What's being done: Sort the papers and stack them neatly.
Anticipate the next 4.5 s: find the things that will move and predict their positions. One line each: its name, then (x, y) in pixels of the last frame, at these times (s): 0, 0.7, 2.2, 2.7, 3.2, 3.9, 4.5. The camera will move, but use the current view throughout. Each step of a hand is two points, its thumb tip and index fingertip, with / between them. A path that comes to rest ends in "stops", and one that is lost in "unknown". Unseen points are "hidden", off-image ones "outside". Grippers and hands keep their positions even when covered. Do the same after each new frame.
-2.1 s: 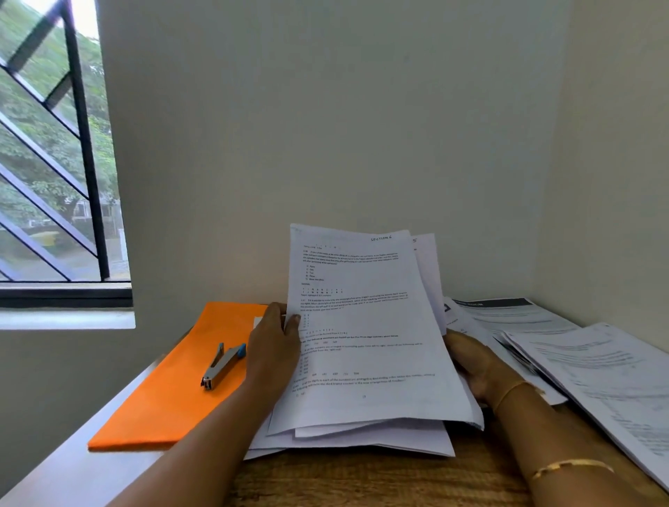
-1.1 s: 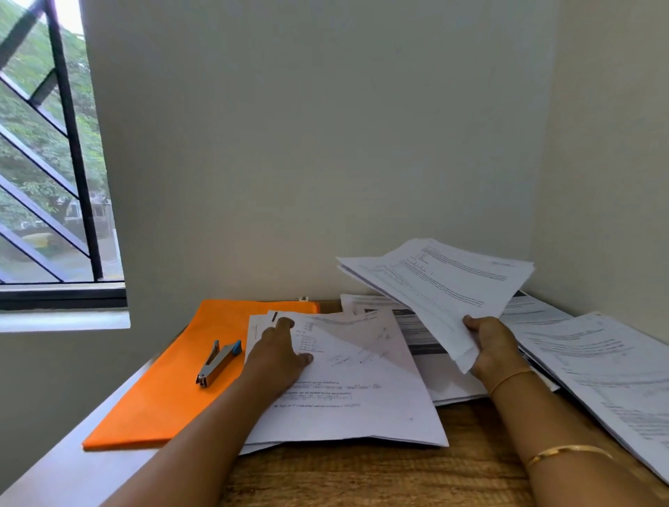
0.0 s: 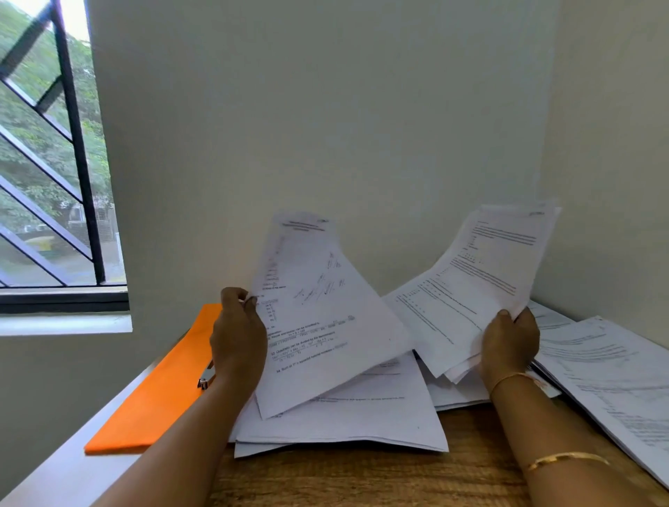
bundle of printed white sheets: (476, 287) (404, 333) hidden (459, 295) (453, 299) (379, 335) (389, 321)
question sheet with diagonal handwriting: (314, 319) (347, 332) hidden (464, 292) (460, 295) (379, 328) (388, 315)
dense text sheet with blue logo: (361, 402) hidden (345, 375) (335, 364) (331, 360) (347, 375) (347, 375)
left hand: (246, 297)/(242, 296) (287, 303)/(285, 302) (300, 349)/(287, 311) (282, 323)/(284, 323) (277, 323)/(275, 316) (316, 324)/(326, 336) (312, 320)/(321, 332)
right hand: (507, 316)/(507, 300) (406, 334)/(397, 324) unknown

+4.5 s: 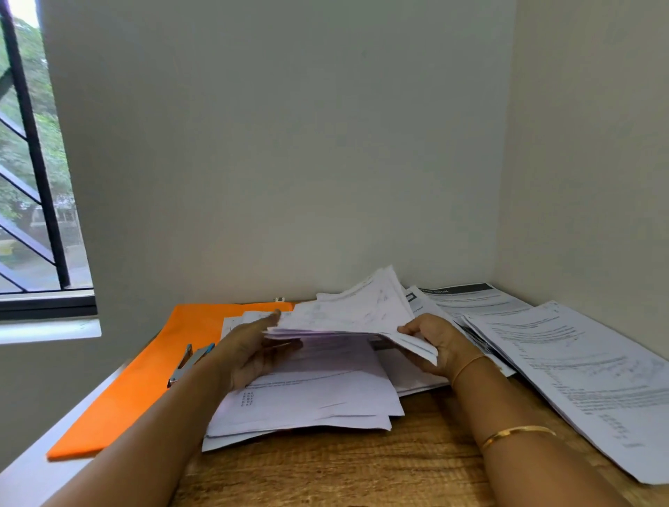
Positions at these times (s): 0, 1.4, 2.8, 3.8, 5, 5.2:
bundle of printed white sheets: (358, 314) (456, 262) (478, 260) (418, 311) hidden hidden
question sheet with diagonal handwriting: (358, 308) (456, 259) (478, 257) (418, 306) hidden hidden
papers with wide dark bands and header label: (423, 350) (468, 326) (447, 314) (375, 263) (422, 335) (432, 354)
left hand: (282, 316)/(292, 328) (429, 339)/(411, 359) (440, 375)/(427, 332) (365, 305)/(360, 286) (464, 375)/(459, 339) (419, 334)/(415, 332)
right hand: (399, 334)/(396, 337) (491, 280)/(479, 270) (504, 282)/(496, 272) (466, 311)/(457, 306) (477, 322)/(475, 318) (483, 331)/(480, 331)

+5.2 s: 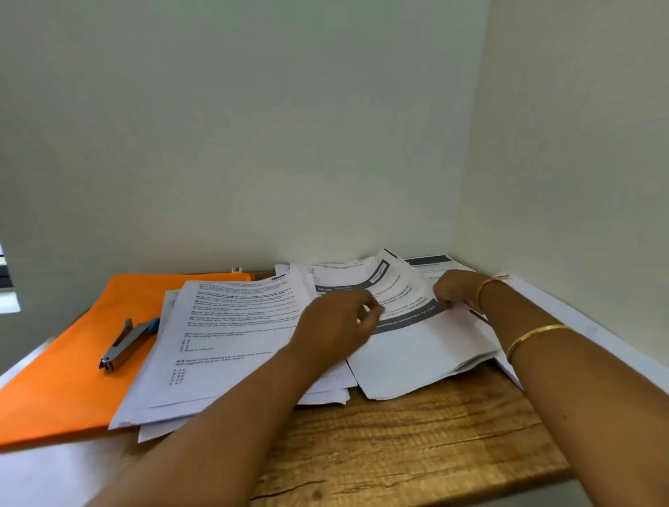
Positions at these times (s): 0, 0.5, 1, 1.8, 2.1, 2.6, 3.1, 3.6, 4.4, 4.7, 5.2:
dense text sheet with blue logo: (230, 340) (230, 340) (230, 340) (245, 323) (244, 302) (335, 282) (370, 273) (375, 266) (325, 261) (329, 264) (337, 270)
math question sheet with small pen notes: hidden hidden hidden hidden hidden (253, 351) (253, 351) (234, 316) (248, 287) (249, 287) (233, 284)
left hand: (384, 304)/(380, 302) (311, 271)/(313, 279) (232, 309)/(208, 281) (201, 284)/(197, 282) (194, 260)/(192, 259) (208, 288)/(191, 264) (215, 316)/(189, 279) (172, 270)/(168, 276) (184, 265)/(180, 268) (179, 261)/(181, 266) (163, 258)/(167, 261)
right hand: (444, 301)/(441, 301) (410, 297)/(424, 280) (283, 302)/(297, 277) (278, 319)/(295, 289) (308, 279)/(331, 260) (389, 267)/(380, 271) (419, 275)/(414, 273) (421, 277)/(417, 271) (348, 286)/(342, 278) (348, 296)/(340, 285) (368, 303)/(356, 289)

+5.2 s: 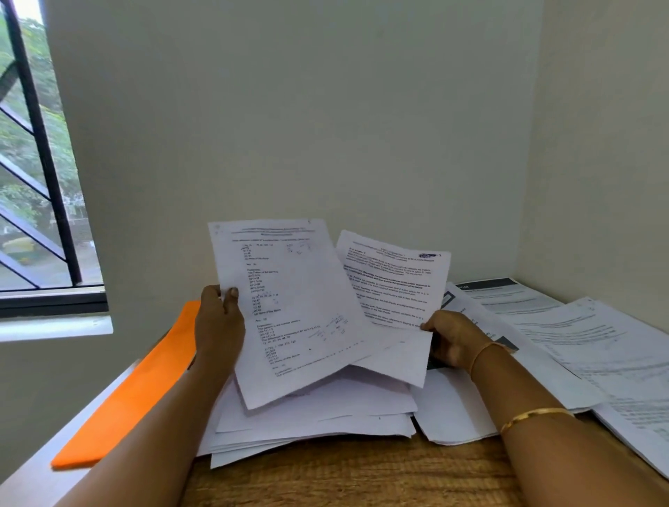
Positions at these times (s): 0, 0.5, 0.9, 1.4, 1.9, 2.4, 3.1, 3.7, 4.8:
math question sheet with small pen notes: (293, 314) (310, 319) (328, 343) (427, 282) (432, 292) (413, 304) (436, 292) hidden hidden
math question sheet with corner notes: hidden hidden hidden (318, 371) (312, 357) (285, 328) (295, 315) (329, 321) (434, 288)
left hand: (229, 288)/(232, 291) (240, 288)/(241, 293) (269, 300)/(267, 304) (284, 340)/(260, 306) (258, 329)/(242, 301) (227, 301)/(229, 296) (217, 296)/(216, 291) (258, 299)/(255, 296) (282, 348)/(254, 314)
right hand: (426, 332)/(411, 317) (417, 328)/(405, 318) (391, 292)/(371, 314) (453, 310)/(445, 302) (461, 313)/(456, 305) (451, 316)/(444, 307) (463, 316)/(457, 307) (381, 321)/(368, 315) (443, 315)/(438, 306)

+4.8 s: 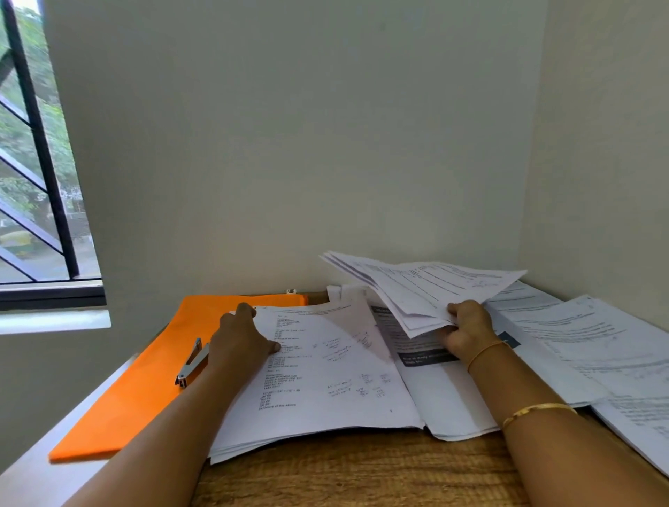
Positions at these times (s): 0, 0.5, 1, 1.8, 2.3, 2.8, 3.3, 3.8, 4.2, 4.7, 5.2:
math sheets with blue calculations: (319, 368) (313, 360) (293, 315) (329, 332) (332, 339) (442, 293) (429, 288) (437, 280) (378, 291) (451, 306) (588, 339)
left hand: (282, 343)/(253, 309) (250, 324)/(243, 310) (215, 287)/(214, 290) (257, 294)/(256, 296) (267, 296)/(260, 291) (282, 337)/(268, 310) (276, 344)/(260, 310) (274, 340)/(263, 312) (273, 334)/(264, 311) (279, 335)/(273, 314) (421, 364)/(419, 337)
right hand: (442, 312)/(438, 303) (443, 310)/(435, 300) (472, 301)/(470, 286) (386, 315)/(373, 311) (376, 313)/(365, 311) (453, 315)/(447, 298) (444, 312)/(438, 300) (450, 307)/(446, 294) (422, 310)/(413, 301) (510, 296)/(509, 292) (622, 267)/(629, 277)

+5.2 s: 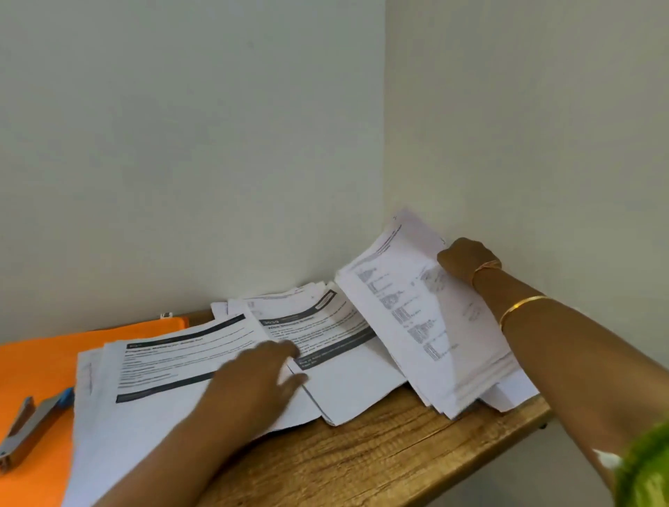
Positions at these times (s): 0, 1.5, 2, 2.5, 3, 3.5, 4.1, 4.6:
paper with narrow dark bands: (178, 392) (178, 392) (178, 392) (178, 392) (202, 375) (197, 371) (312, 345) (328, 344)
left hand: (311, 361)/(308, 337) (180, 359)/(157, 346) (185, 369)/(144, 347) (184, 370)/(141, 346) (182, 368)/(141, 345) (173, 365)/(137, 348) (166, 375)/(119, 348) (166, 353)/(135, 328)
right hand: (445, 258)/(449, 265) (236, 361)/(252, 335) (235, 358)/(252, 333) (238, 355)/(250, 319) (239, 342)/(237, 312) (254, 338)/(249, 303) (352, 305)/(346, 305) (354, 296)/(353, 295)

